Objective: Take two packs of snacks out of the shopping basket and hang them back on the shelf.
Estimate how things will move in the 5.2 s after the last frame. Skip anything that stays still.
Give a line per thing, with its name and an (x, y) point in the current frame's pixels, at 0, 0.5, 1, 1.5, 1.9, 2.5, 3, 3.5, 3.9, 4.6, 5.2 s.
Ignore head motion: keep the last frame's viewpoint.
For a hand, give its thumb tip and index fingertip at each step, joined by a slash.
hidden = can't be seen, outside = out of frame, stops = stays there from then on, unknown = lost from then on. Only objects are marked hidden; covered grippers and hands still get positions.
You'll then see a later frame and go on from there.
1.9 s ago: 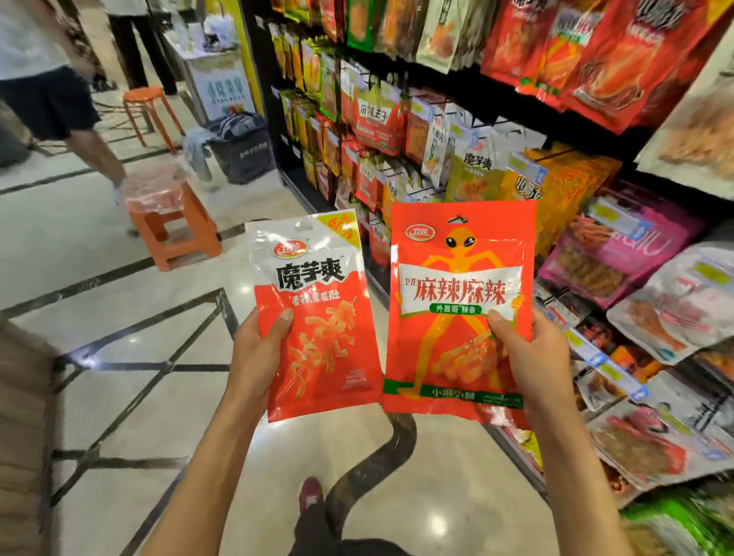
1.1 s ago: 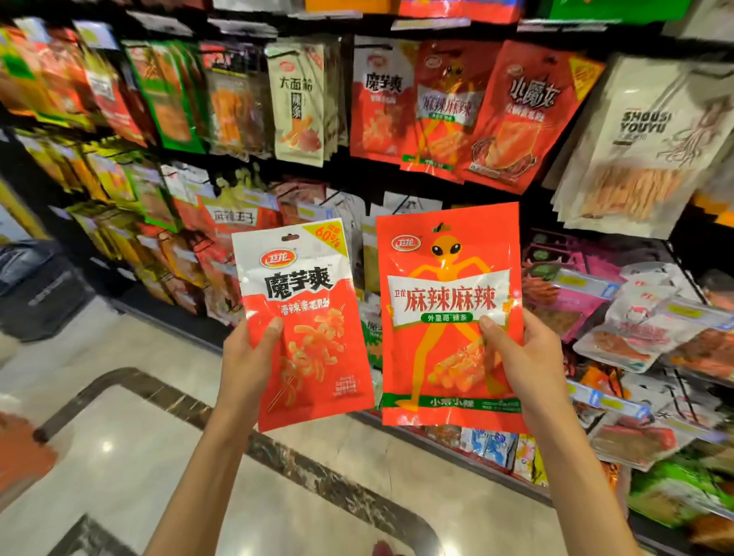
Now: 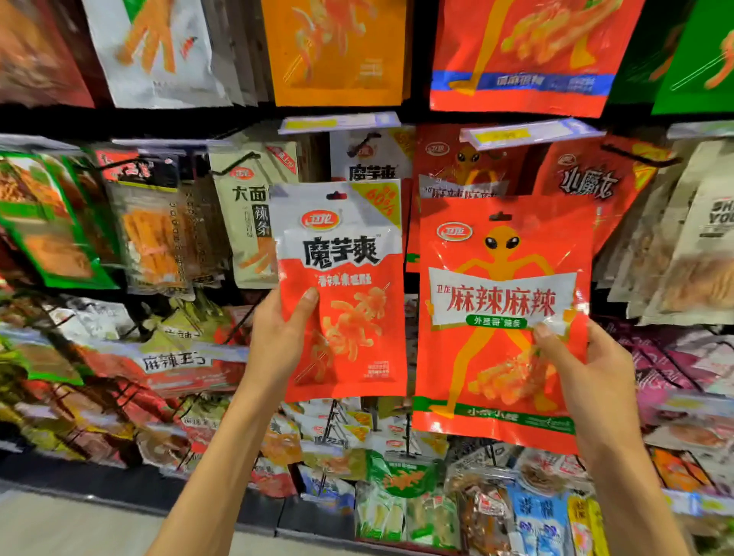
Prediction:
red and white konjac snack pack: (342, 289) (338, 259) (348, 254) (352, 249) (350, 247) (358, 236) (369, 216) (364, 217) (359, 213) (373, 214) hidden
red snack pack with yellow alien figure: (502, 318) (492, 306) (500, 283) (494, 261) (498, 262) (488, 243) (477, 220) (465, 223) (454, 218) (474, 218) hidden
left hand: (311, 285)/(317, 278) (313, 253)/(321, 244) (322, 245)/(328, 241) (325, 239)/(330, 236) (328, 240)/(334, 237) (334, 233)/(339, 230) (348, 211)/(349, 204) (350, 216)/(349, 208) (348, 267)/(345, 261) (614, 372)/(615, 334) outside
right hand: (541, 324)/(536, 322) (546, 318)/(543, 309) (548, 292)/(544, 282) (535, 266)/(534, 250) (537, 266)/(537, 247) (521, 246)/(519, 235) (503, 225)/(514, 222) (494, 225)/(509, 234) (486, 280)/(489, 287) outside unknown

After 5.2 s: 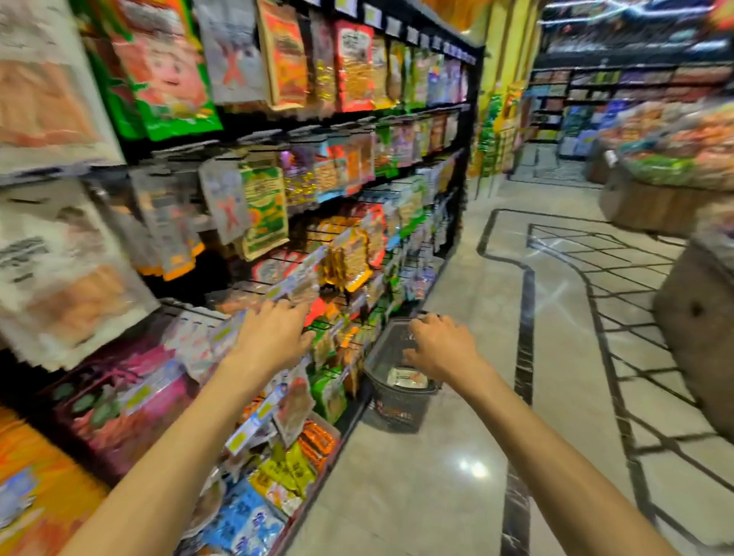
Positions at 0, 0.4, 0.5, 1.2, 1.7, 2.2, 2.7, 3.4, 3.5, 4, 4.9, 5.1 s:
clear pack of orange spicy strips with red and black top: hidden hidden hidden (398, 404) (398, 404) (398, 404) (398, 404) (398, 404) (398, 404) (398, 409) (400, 349) (412, 328)
pale green spicy gluten strip pack: (407, 377) (407, 377) (407, 377) (407, 377) (407, 377) (407, 377) (407, 377) (407, 377) (407, 377) (407, 376) (411, 322) (412, 302)
left hand: (321, 329)/(308, 311) (413, 291)/(404, 277) (427, 275)/(417, 264) (469, 236)/(459, 232) (456, 238)/(444, 236) (424, 275)/(414, 277) (419, 327)/(414, 332) (403, 395)/(399, 400) (402, 402)/(399, 407) (404, 407)/(400, 420) (408, 354)/(403, 353) (419, 331)/(417, 332)
right hand: (407, 347)/(420, 330) (480, 313)/(488, 299) (492, 297)/(499, 285) (516, 245)/(518, 240) (492, 237)/(490, 235) (451, 266)/(448, 266) (439, 315)/(433, 315) (417, 366)/(416, 367) (417, 372)/(416, 373) (409, 380)/(411, 375) (418, 326)/(420, 323) (421, 305)/(424, 303)

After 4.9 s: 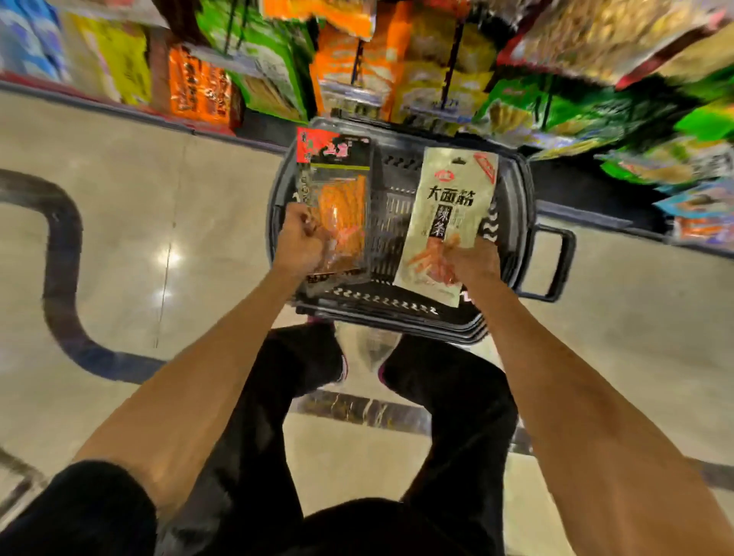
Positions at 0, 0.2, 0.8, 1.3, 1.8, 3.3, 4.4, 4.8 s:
clear pack of orange spicy strips with red and black top: (335, 206) (309, 233) hidden hidden hidden hidden hidden hidden
pale green spicy gluten strip pack: (445, 225) (464, 216) hidden hidden hidden hidden hidden hidden
left hand: (324, 231)/(316, 218) (300, 262)/(298, 255) unknown
right hand: (441, 248)/(444, 256) (466, 254)/(464, 270) unknown

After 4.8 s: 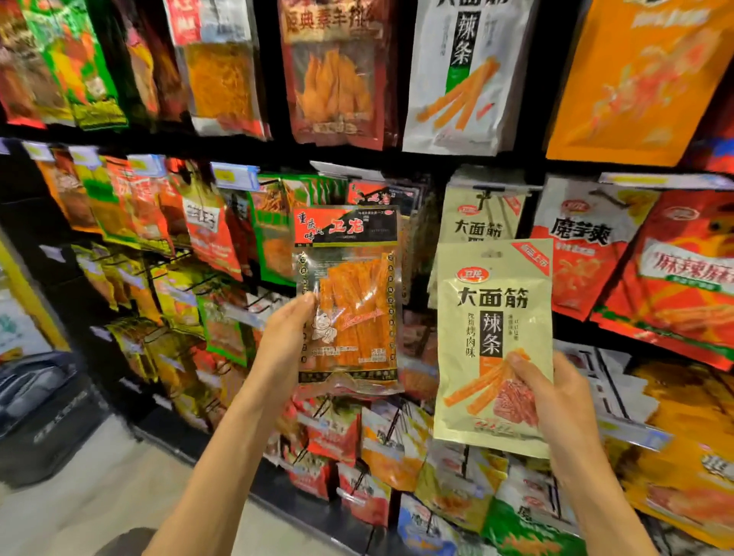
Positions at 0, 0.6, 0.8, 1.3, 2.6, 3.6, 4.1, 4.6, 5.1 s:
clear pack of orange spicy strips with red and black top: (347, 299) (340, 259) (343, 256) (347, 257) (352, 251) (360, 246) (366, 245) (368, 244) (362, 245)
pale green spicy gluten strip pack: (494, 344) (463, 331) (463, 325) (473, 316) (481, 290) (486, 278) (484, 276) (485, 273) (479, 265)
left hand: (312, 292)/(329, 295) (314, 251)/(333, 267) (318, 248)/(332, 263) (324, 251)/(337, 261) (332, 247)/(339, 253) (342, 242)/(347, 251) (348, 245)/(360, 252) (345, 267)/(340, 274) (333, 261)/(325, 252)
right hand: (512, 354)/(512, 340) (444, 322)/(460, 316) (441, 320)/(462, 311) (460, 316)/(470, 302) (475, 291)/(479, 279) (480, 274)/(483, 268) (480, 274)/(475, 275) (476, 291)/(480, 289) (470, 293)/(486, 283)

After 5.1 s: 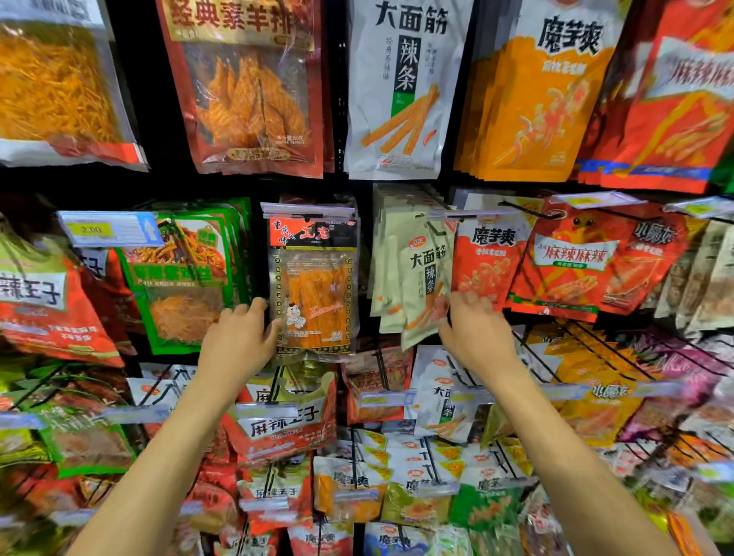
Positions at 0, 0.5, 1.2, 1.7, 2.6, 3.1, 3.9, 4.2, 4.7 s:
left hand: (280, 314)/(262, 303) (277, 269)/(249, 270) (289, 236)/(281, 218) (279, 271)/(272, 254) (299, 279)/(290, 268) (307, 304)/(289, 284) (302, 307)/(284, 291) (301, 306)/(279, 296) (291, 323)/(260, 305)
right hand: (442, 315)/(450, 301) (343, 280)/(361, 260) (328, 252)/(359, 229) (318, 284)/(346, 262) (325, 285)/(352, 267) (322, 311)/(349, 287) (320, 312)/(345, 294) (318, 313)/(339, 303) (352, 337)/(367, 318)

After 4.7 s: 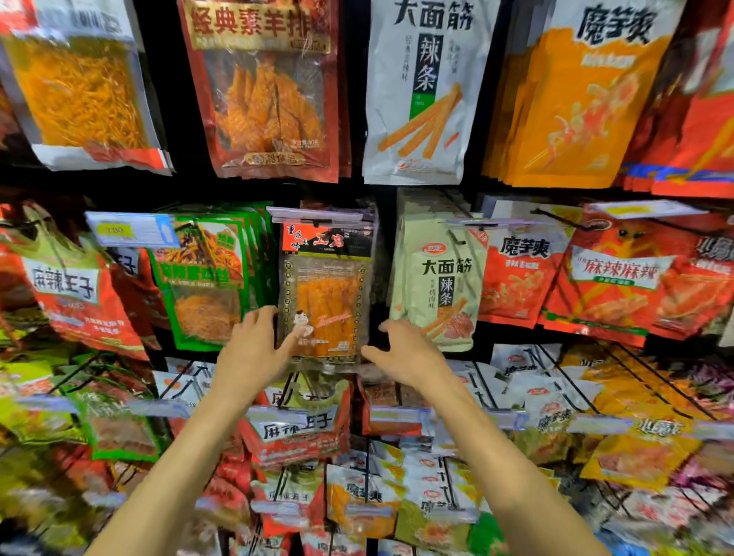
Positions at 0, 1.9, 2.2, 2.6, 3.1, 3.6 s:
left hand: (301, 329)/(273, 309) (424, 229)/(413, 229) (423, 267)/(420, 255) (422, 300)/(415, 287) (427, 288)/(418, 283) (434, 303)/(411, 295)

